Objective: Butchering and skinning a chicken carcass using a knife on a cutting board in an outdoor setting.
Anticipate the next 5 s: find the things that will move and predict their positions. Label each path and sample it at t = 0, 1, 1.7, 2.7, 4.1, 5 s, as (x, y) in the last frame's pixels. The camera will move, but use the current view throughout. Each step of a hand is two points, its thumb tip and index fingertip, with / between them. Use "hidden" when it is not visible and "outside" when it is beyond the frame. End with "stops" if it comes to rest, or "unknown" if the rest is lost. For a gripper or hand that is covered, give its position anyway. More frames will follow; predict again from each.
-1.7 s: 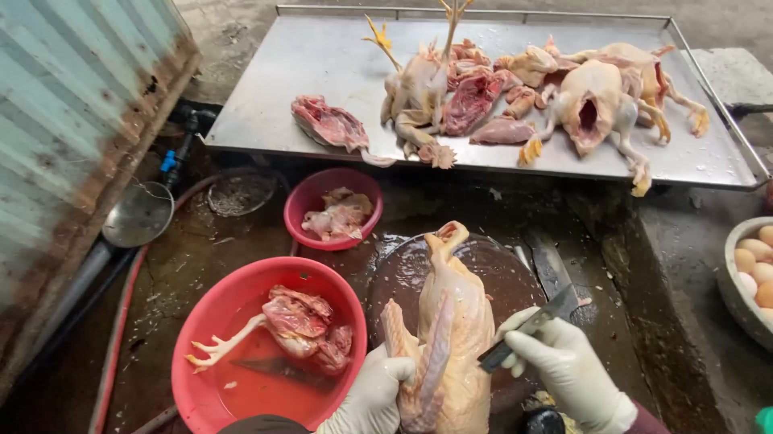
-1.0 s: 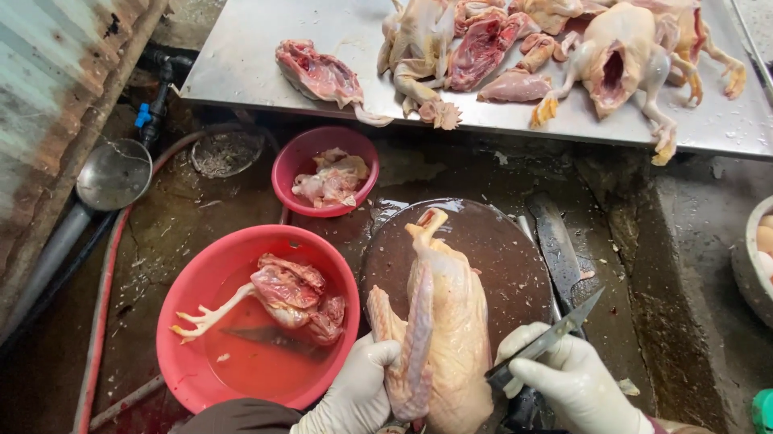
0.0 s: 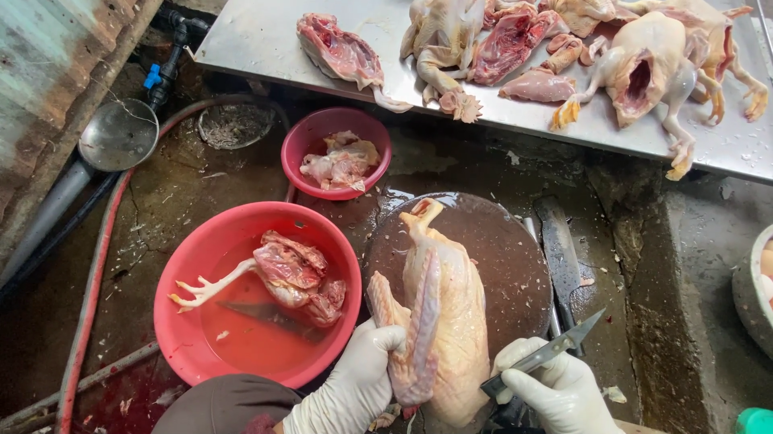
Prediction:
right hand: (508, 374)/(500, 370) (497, 380)/(491, 381) (503, 372)/(497, 368) (498, 365)/(494, 352) (500, 363)/(495, 356) (507, 358)/(505, 356)

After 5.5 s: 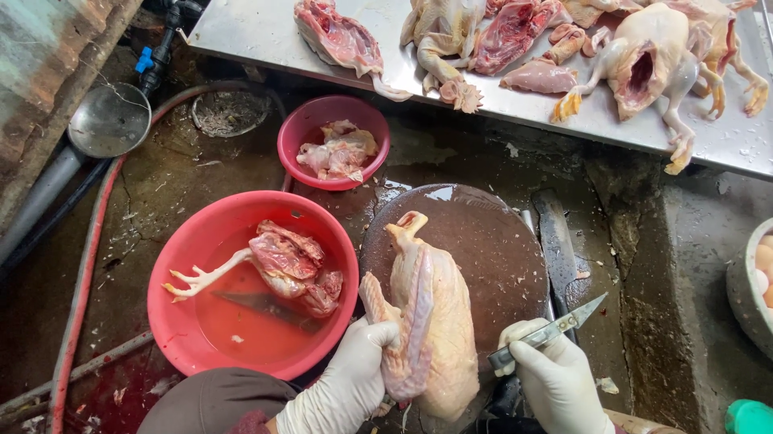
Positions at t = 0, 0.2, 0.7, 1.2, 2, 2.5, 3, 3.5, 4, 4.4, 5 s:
left hand: (400, 346)/(408, 327) (397, 343)/(401, 331) (398, 344)/(398, 330) (398, 342)/(398, 330) (396, 344)/(397, 333) (398, 348)/(400, 335) (396, 348)/(396, 336) (395, 348)/(391, 338) (395, 352)/(393, 339) (396, 348)/(398, 335) (394, 347)/(398, 334)
right hand: (513, 345)/(510, 341) (499, 357)/(495, 350) (503, 348)/(501, 346) (505, 348)/(501, 346) (515, 338)/(513, 335) (502, 349)/(496, 342) (510, 341)/(507, 342) stops

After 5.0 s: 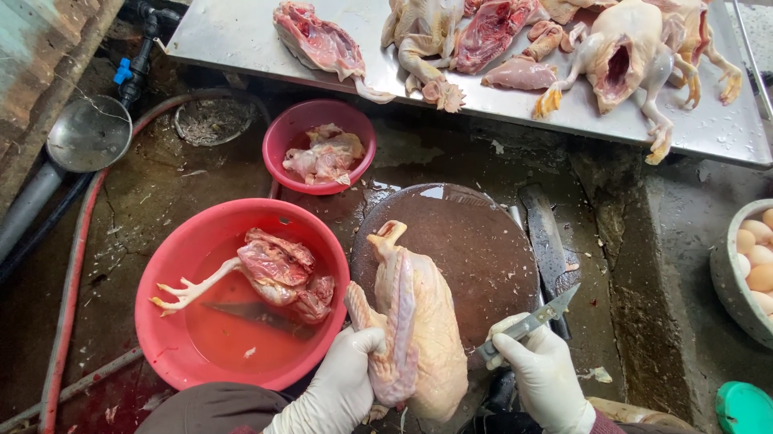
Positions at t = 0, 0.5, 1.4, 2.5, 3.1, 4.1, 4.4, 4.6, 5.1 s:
small pointed steel knife: (530, 322) (529, 323) (518, 326) (526, 321) (512, 325) (514, 324) stops

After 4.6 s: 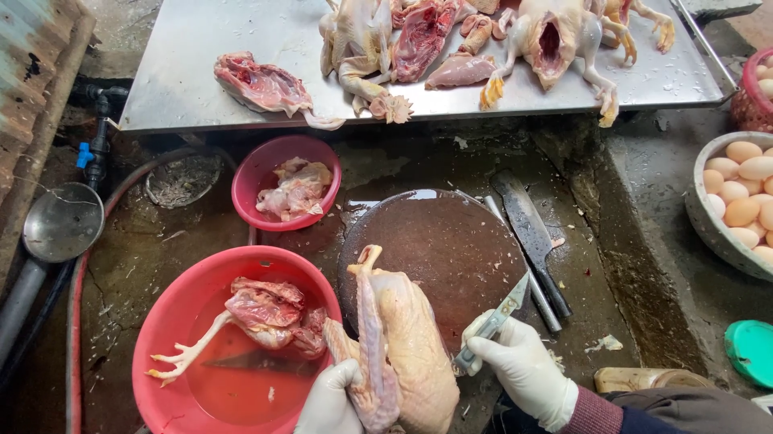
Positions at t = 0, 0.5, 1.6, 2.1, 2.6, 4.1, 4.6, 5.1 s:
left hand: (364, 377)/(383, 355) (366, 375)/(382, 348) (366, 379)/(375, 350) (366, 381)/(374, 349) (365, 381)/(375, 348) (363, 378)/(378, 352) (363, 379)/(380, 345) (362, 371)/(374, 334)

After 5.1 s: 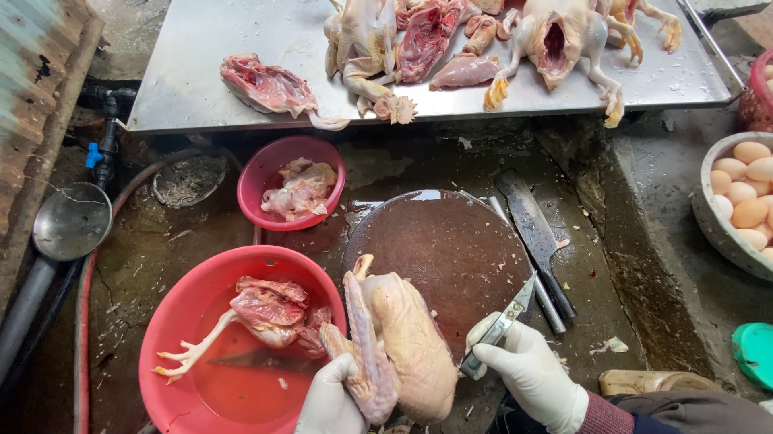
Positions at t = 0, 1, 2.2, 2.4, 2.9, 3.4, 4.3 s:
plucked whole poultry carcass: (397, 341) (396, 339) (396, 341) (396, 340) (395, 340) (396, 340) (414, 353)
small pointed steel knife: (500, 324) (500, 324) (505, 319) (505, 319) (510, 317) (502, 319) (523, 344)
left hand: (365, 369)/(377, 333) (363, 372)/(376, 340) (363, 372)/(375, 342) (362, 373)/(376, 342) (361, 366)/(378, 337) (362, 371)/(375, 347) (366, 368)/(393, 351)
right hand: (472, 347)/(471, 343) (472, 344)/(470, 343) (477, 339)/(478, 339) (476, 339)/(474, 337) (479, 336)/(480, 334) (474, 337)/(473, 339) (489, 361)/(484, 353)

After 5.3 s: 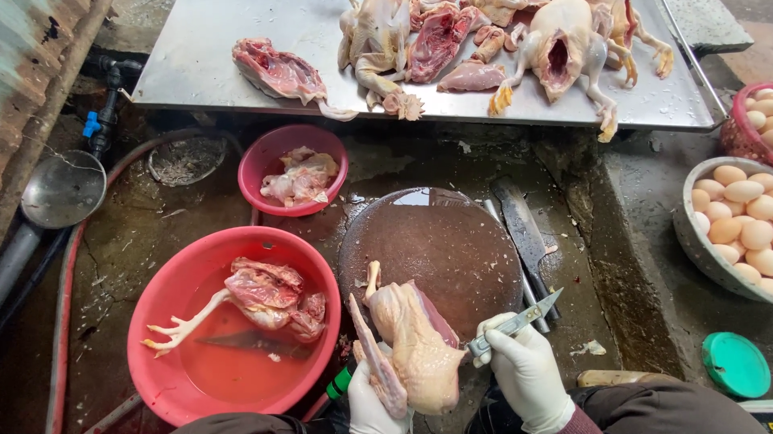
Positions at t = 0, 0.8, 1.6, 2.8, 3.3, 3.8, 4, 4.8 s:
small pointed steel knife: (515, 323) (509, 321) (496, 322) (501, 317) (499, 317) (498, 255) (481, 280) (505, 303)
right hand: (488, 331)/(481, 333) (479, 334)/(475, 332) (470, 341)/(470, 344) (474, 331)/(475, 332) (474, 332)/(473, 331) (482, 255)/(474, 257) (473, 277)/(469, 278) (477, 319)/(470, 315)

